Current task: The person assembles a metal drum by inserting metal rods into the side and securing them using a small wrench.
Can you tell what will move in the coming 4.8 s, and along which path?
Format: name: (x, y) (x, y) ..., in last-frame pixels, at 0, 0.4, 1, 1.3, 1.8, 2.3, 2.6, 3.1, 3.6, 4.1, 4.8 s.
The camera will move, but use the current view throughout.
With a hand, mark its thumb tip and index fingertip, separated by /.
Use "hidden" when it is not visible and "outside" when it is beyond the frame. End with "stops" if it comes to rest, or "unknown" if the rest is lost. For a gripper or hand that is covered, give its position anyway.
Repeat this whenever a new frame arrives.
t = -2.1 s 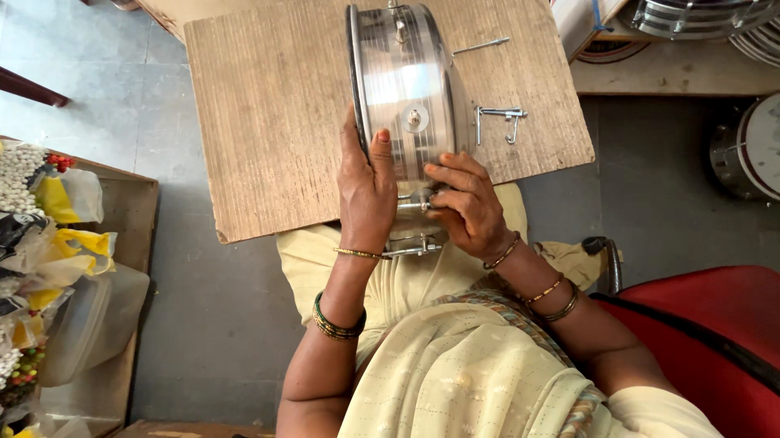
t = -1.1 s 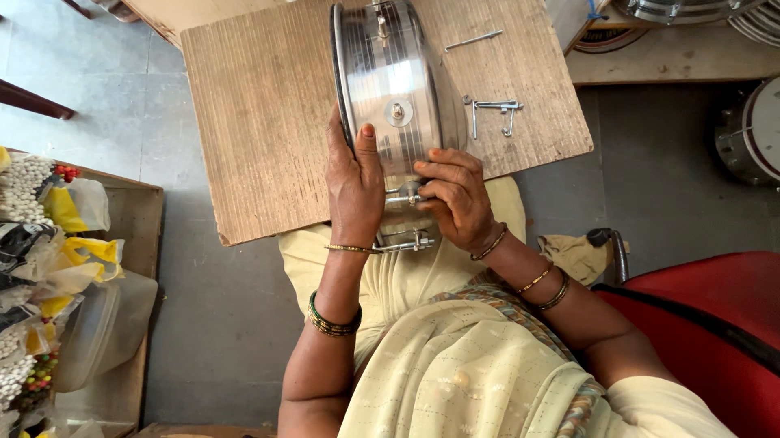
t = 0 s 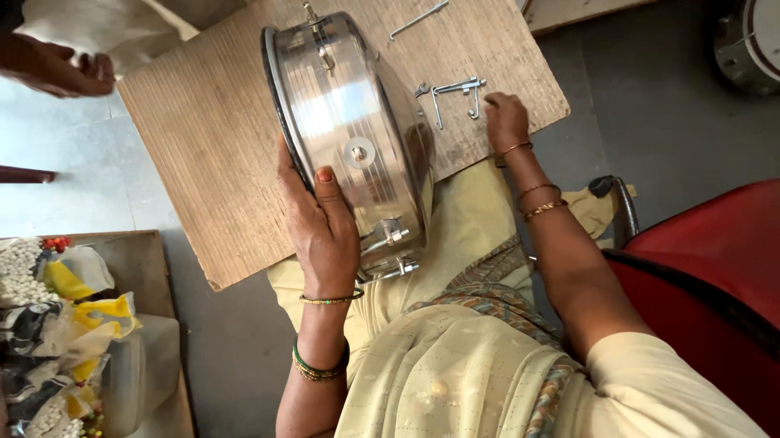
steel drum: (351, 144) (358, 140) (349, 145) (350, 144) (352, 157) (358, 154) (357, 151) (359, 167) (368, 199) (376, 192) (370, 192)
hooked metal rod: (475, 101) (470, 107) (464, 130) (461, 141) (471, 116) (450, 119) (428, 121) (349, 130) (288, 189) (298, 199) (307, 196)
left hand: (321, 168)/(279, 133) (325, 164)/(287, 128) (309, 166)/(276, 133) (311, 168)/(276, 134) (312, 177)/(281, 144) (302, 167)/(273, 145) (304, 166)/(271, 138) (312, 162)/(281, 132) (317, 166)/(282, 133) (323, 166)/(288, 138) (333, 168)/(270, 145)
right hand: (487, 106)/(489, 97) (462, 134)/(460, 130) (476, 120)/(479, 111) (460, 147)/(455, 136) (460, 119)/(463, 112) (485, 68)/(481, 72) (459, 47)/(457, 44) (301, 59)/(293, 46) (261, 132)/(254, 117) (270, 161)/(257, 149) (280, 155)/(273, 144)

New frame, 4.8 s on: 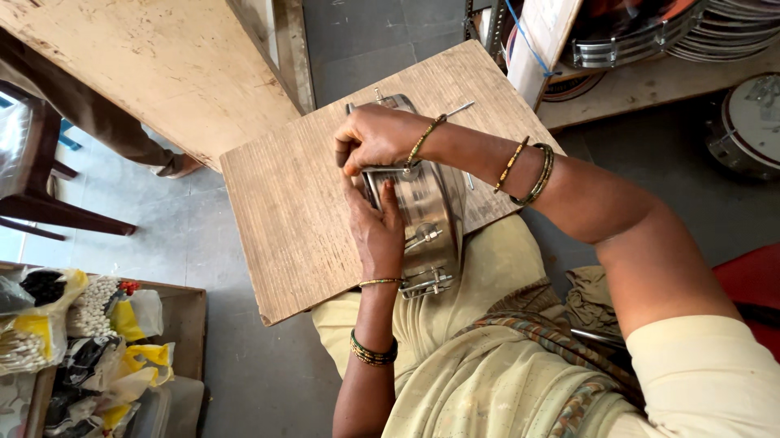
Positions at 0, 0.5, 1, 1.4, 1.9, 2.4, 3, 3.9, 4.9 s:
steel drum: (414, 204) (411, 196) (406, 189) (408, 191) (406, 185) (407, 186) (412, 189) (406, 196) (405, 192)
hooked metal rod: (388, 169) (390, 177) (388, 180) (389, 183) (396, 177) (399, 176) (405, 179) (394, 184) (395, 183)
small metal nut: hidden hidden hidden hidden (462, 166) (428, 168) (428, 170) (422, 175) (420, 173)
left hand: (388, 184)/(343, 168) (386, 189)/(357, 171) (373, 190)/(344, 162) (371, 192)/(346, 165) (378, 187)/(353, 159) (382, 188)/(354, 160) (395, 192)/(358, 165) (384, 196)/(346, 172) (386, 195)/(347, 170)
right hand: (351, 173)/(346, 166) (367, 118)/(367, 117) (489, 196)/(487, 184) (484, 170)/(476, 171) (468, 168)/(460, 158) (426, 172)/(425, 159) (424, 171)/(429, 159) (419, 180)/(420, 166) (416, 177)/(421, 161)

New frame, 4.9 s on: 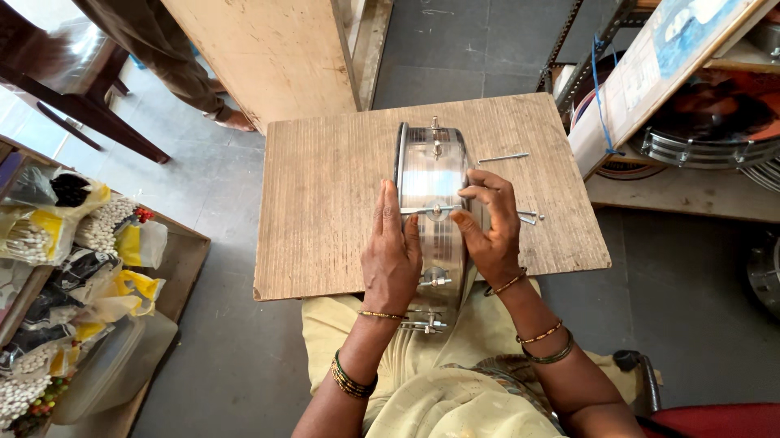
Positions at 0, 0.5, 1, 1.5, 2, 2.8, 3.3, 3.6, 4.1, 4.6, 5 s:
steel drum: (435, 221) (435, 220) (435, 222) (436, 224) (435, 223) (437, 223) (436, 227) (435, 231) (435, 231) (437, 229) (422, 232)
hooked metal rod: (428, 209) (429, 207) (432, 209) (434, 213) (432, 212) (434, 212) (431, 214) (434, 215) (433, 217) (438, 217) (444, 211)
left hand: (415, 217)/(386, 181) (416, 217)/(387, 179) (418, 217)/(390, 179) (418, 221)/(390, 182) (417, 221)/(389, 182) (420, 221)/(397, 181) (417, 222)/(393, 183) (420, 223)/(394, 185) (419, 226)/(393, 186) (425, 227)/(397, 186) (427, 229)/(397, 189)

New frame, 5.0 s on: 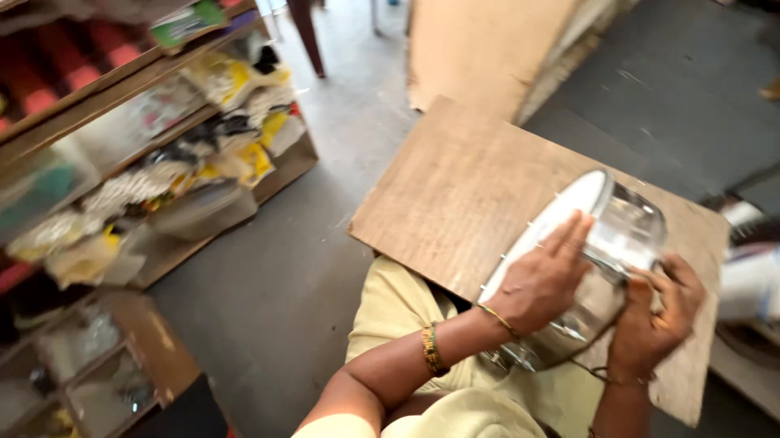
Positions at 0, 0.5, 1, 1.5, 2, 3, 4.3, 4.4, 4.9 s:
left hand: (586, 268)/(583, 215) (589, 263)/(581, 212) (594, 264)/(587, 214) (594, 262)/(588, 212) (596, 263)/(590, 213) (604, 272)/(598, 219) (603, 263)/(592, 216) stops
right hand: (631, 272)/(633, 273) (630, 275)/(637, 272) (641, 269)/(645, 275) (638, 272)/(642, 270) (642, 273)/(646, 275) (649, 270)/(649, 274) (650, 248)/(683, 236) (650, 255)/(689, 240) (647, 256)/(658, 252)

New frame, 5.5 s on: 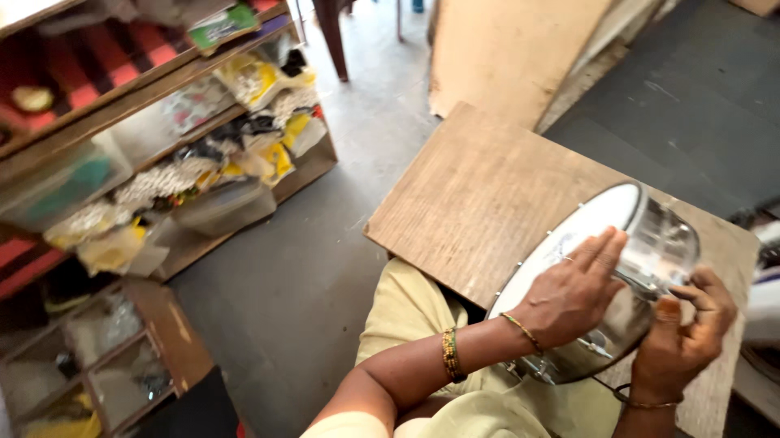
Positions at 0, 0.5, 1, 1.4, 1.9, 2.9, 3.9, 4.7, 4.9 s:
steel drum: (597, 282) (594, 287) (590, 286) (590, 288) (590, 289) (586, 290) (593, 287) (580, 299) (587, 301)
hooked metal rod: (641, 281) (638, 286) (631, 284) (634, 287) (636, 288) (636, 285) (636, 289) (598, 301) (596, 302)
left hand: (621, 289)/(618, 236) (621, 292)/(619, 239) (614, 290)/(611, 238) (620, 295)/(620, 241) (622, 296)/(620, 240) (621, 294)/(619, 241) (621, 294)/(618, 244) (659, 245)/(626, 186) (641, 236)/(619, 186)
right hand: (665, 292)/(673, 292) (657, 300)/(665, 300) (650, 298)/(654, 295) (654, 301)/(659, 300) (660, 304)/(664, 297) (663, 305)/(657, 305) (659, 315)/(658, 300) (612, 318)/(613, 312) (613, 313)/(618, 307)

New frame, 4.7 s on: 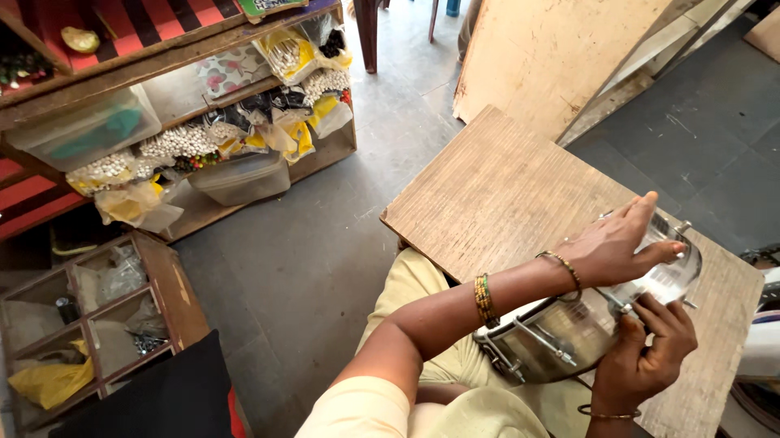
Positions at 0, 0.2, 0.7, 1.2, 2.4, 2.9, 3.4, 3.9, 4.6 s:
steel drum: (597, 298) (602, 300) (621, 281) (628, 294) (648, 281) (671, 285) (659, 280) (670, 286) (643, 291)
hooked metal rod: (615, 299) (615, 300) (565, 296) (571, 297) (571, 323) (594, 330) (583, 324) (599, 329) (593, 331)
hooked metal rod: hidden hidden (640, 340) (640, 340) (640, 340) (641, 343) (640, 368) (747, 339) (614, 257)
left hand: (679, 250)/(648, 193) (658, 243)/(640, 194) (605, 225)/(604, 198) (632, 233)/(630, 205) (624, 238)/(629, 208) (649, 243)/(650, 214) (630, 236)/(639, 211) (653, 253)/(664, 219) (646, 274)/(639, 223)
right hand: (629, 316)/(631, 311) (631, 312)/(637, 306) (656, 328)/(663, 306) (565, 338)/(542, 327) (607, 328)/(589, 325) (673, 371)/(682, 372) (686, 392)/(693, 393) outside (668, 226)/(672, 220)

